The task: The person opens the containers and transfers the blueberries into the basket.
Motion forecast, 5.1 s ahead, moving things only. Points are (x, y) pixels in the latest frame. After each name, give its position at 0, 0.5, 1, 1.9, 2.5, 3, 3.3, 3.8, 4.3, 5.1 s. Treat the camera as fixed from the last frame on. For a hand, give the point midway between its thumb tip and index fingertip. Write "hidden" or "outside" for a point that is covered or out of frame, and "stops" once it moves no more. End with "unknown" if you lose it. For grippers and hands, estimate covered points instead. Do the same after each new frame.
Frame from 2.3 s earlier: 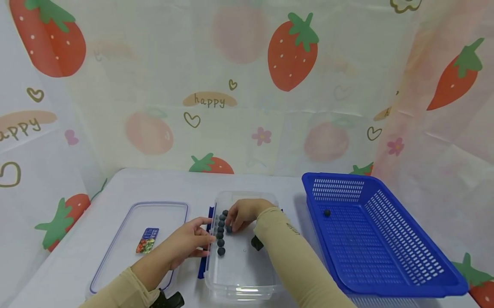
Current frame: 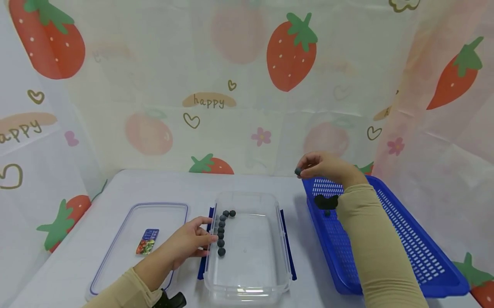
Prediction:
blueberry: (298, 172) (325, 185) (328, 194) hidden hidden hidden hidden hidden hidden hidden
blueberry: (232, 213) (232, 213) (232, 213) (232, 213) (232, 213) (232, 213) (232, 213) (232, 213) (233, 220) (230, 235)
right hand: (292, 172) (318, 183) (322, 193) (323, 188) (285, 172) (246, 181) (234, 190) (230, 201) (233, 212) (233, 226)

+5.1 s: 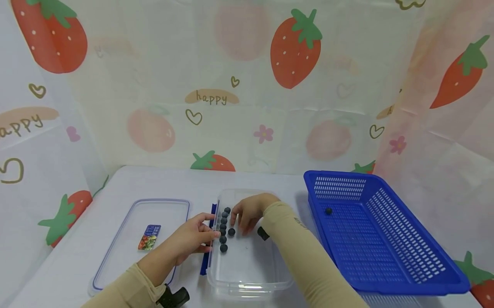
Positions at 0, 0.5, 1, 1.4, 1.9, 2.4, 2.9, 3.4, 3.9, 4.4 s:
blueberry: (232, 232) (230, 233) (231, 230) (229, 220) (239, 199) (269, 177) (309, 168) (324, 183) (325, 192) hidden
right hand: (235, 223) (231, 228) (231, 225) (229, 216) (237, 197) (265, 177) (302, 170) (317, 184) (317, 191) (316, 190)

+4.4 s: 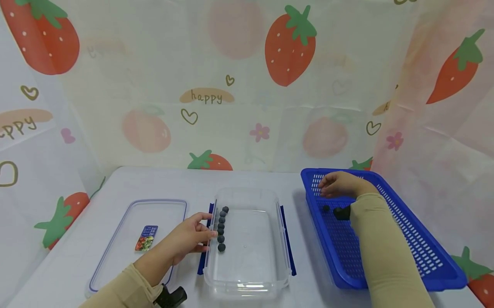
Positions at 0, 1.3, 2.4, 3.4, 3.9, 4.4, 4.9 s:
right hand: (313, 188) (246, 177) (222, 197) (226, 208) (226, 207) (224, 208) (223, 205)

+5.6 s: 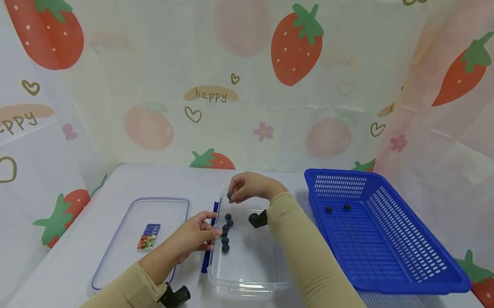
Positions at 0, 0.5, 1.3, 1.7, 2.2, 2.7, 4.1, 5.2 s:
blueberry: (229, 196) (263, 175) (333, 183) (335, 192) (329, 196) (322, 199) stops
right hand: (229, 194) (261, 175) (324, 182) (327, 190) (325, 191) (322, 181) (229, 197) (227, 211)

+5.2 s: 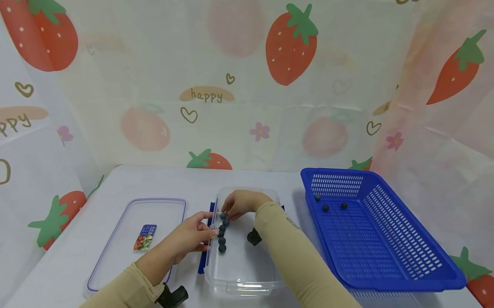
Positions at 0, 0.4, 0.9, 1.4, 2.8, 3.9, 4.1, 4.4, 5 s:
blueberry: (223, 216) (222, 212) (221, 209) (229, 199) (319, 178) (324, 199) stops
right hand: (224, 211) (223, 209) (222, 206) (228, 197) (312, 176) (319, 189) (319, 187) (313, 177) (275, 169)

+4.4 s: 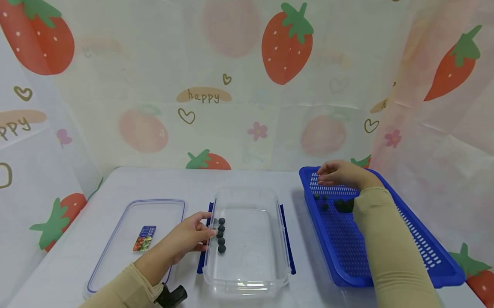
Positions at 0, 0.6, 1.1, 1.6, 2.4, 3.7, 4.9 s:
blueberry: (222, 221) (222, 221) (222, 221) (222, 221) (221, 221) (221, 214) (245, 177)
right hand: (312, 176) (273, 168) (235, 187) (222, 201) (221, 212) (221, 211) (244, 178)

